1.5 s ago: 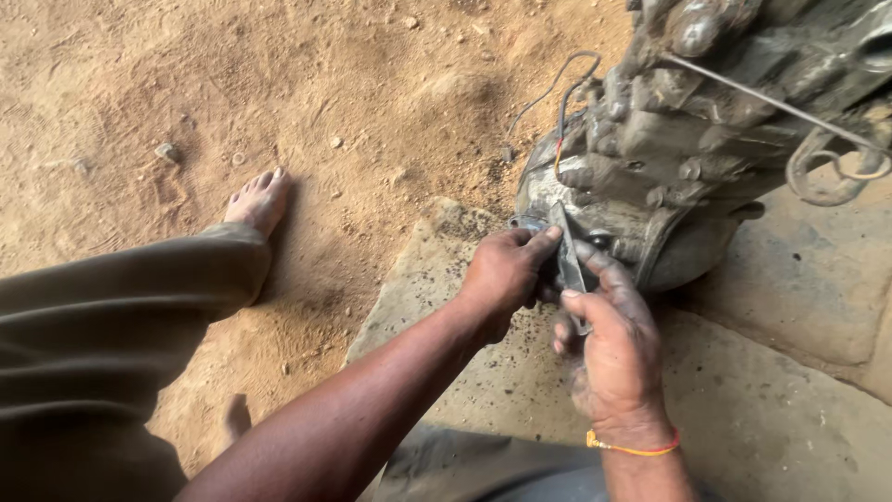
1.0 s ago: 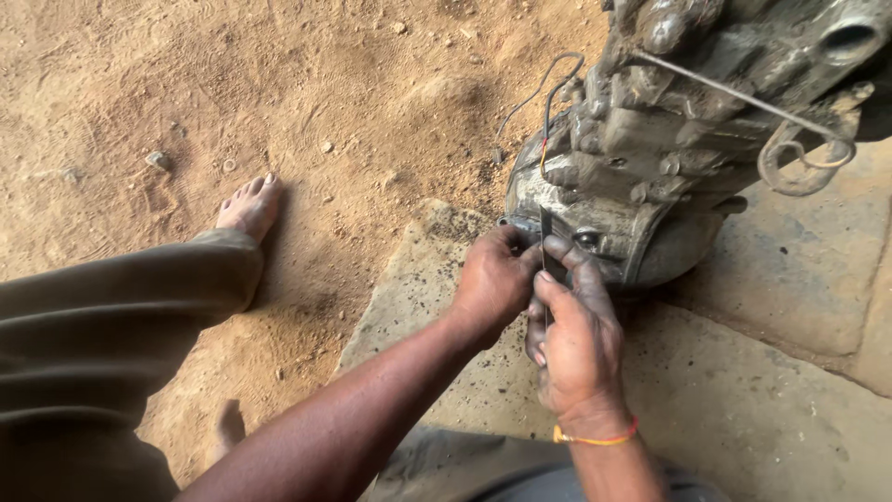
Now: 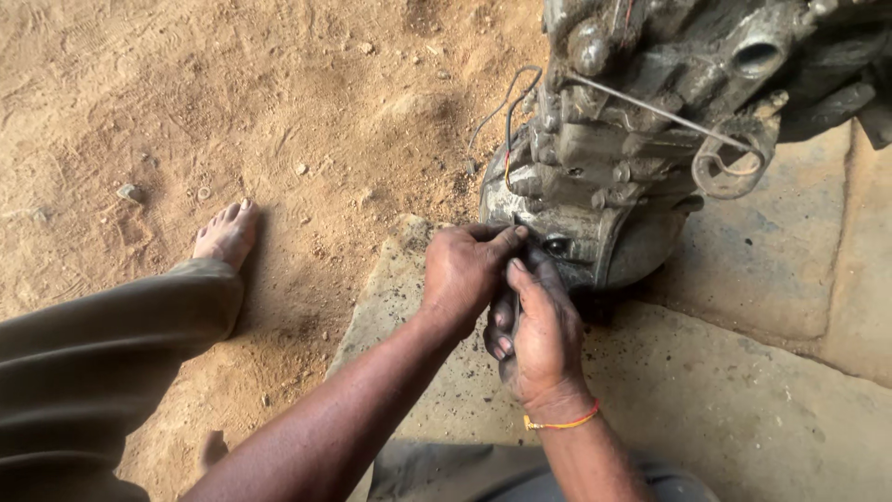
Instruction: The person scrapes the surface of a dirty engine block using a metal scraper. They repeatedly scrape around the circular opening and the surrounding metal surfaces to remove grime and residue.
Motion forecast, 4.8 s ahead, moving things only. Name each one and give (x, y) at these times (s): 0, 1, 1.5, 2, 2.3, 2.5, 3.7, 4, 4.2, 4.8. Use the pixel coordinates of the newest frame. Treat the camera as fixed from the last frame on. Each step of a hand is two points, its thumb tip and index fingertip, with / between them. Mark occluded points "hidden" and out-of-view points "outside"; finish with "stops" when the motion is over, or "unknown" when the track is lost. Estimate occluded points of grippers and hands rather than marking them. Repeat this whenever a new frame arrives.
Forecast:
flat metal scraper: (517, 276) (524, 276) (526, 269) (517, 267) (513, 264) (513, 268) (511, 275) (510, 264) (533, 259) (539, 258)
left hand: (520, 234)/(511, 233) (529, 225)/(520, 232) (523, 222)/(516, 227) (520, 218)/(513, 224) (514, 219)/(511, 227) (514, 221)/(509, 234) (514, 228)/(509, 241) (511, 214)/(506, 225) (487, 213)/(483, 243) (505, 277)/(466, 229)
right hand: (518, 265)/(506, 236) (529, 256)/(515, 255) (533, 248)/(518, 253) (522, 250)/(518, 256) (518, 245)/(515, 250) (520, 247)/(511, 249) (517, 256)/(511, 258) (515, 245)/(507, 245) (538, 248)/(533, 247) (545, 272)/(542, 250)

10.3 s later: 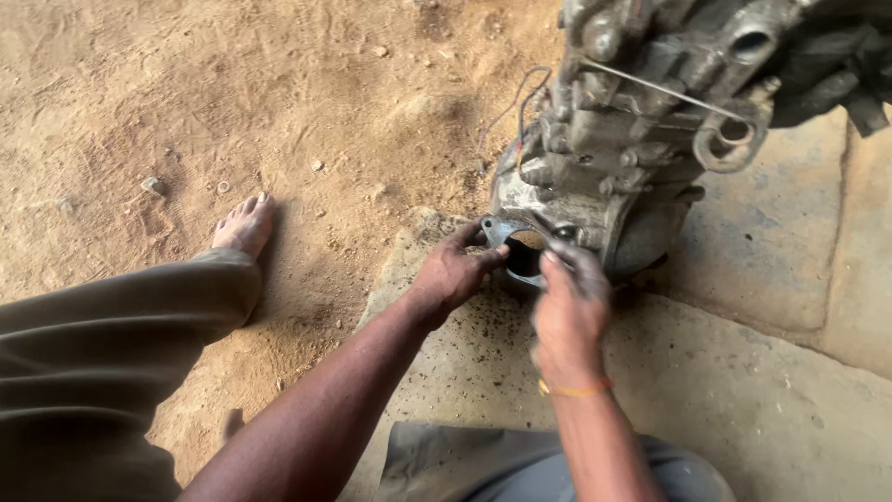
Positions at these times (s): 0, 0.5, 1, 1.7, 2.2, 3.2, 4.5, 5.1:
flat metal scraper: (553, 245) (541, 243) (552, 246) (530, 243) (539, 242) (512, 253) (517, 257) (506, 250)
left hand: (506, 250)/(478, 222) (507, 250)/(490, 221) (507, 248)/(480, 215) (506, 249)/(481, 218) (508, 251)/(483, 221) (505, 232)/(500, 218) (512, 234)/(506, 225) (499, 225)/(496, 209)
right hand: (548, 257)/(551, 245) (540, 250)/(541, 243) (559, 255)/(557, 258) (531, 254)/(529, 238) (533, 249)/(541, 231) (508, 266)/(515, 232) (512, 275)/(507, 232) (507, 265)/(501, 224)

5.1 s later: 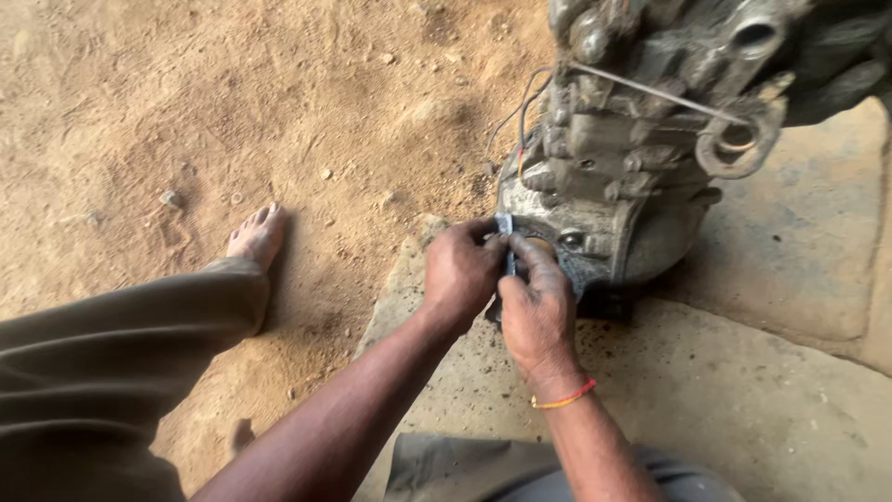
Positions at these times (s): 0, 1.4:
right hand: (509, 280)/(503, 237) (611, 235)/(609, 231)

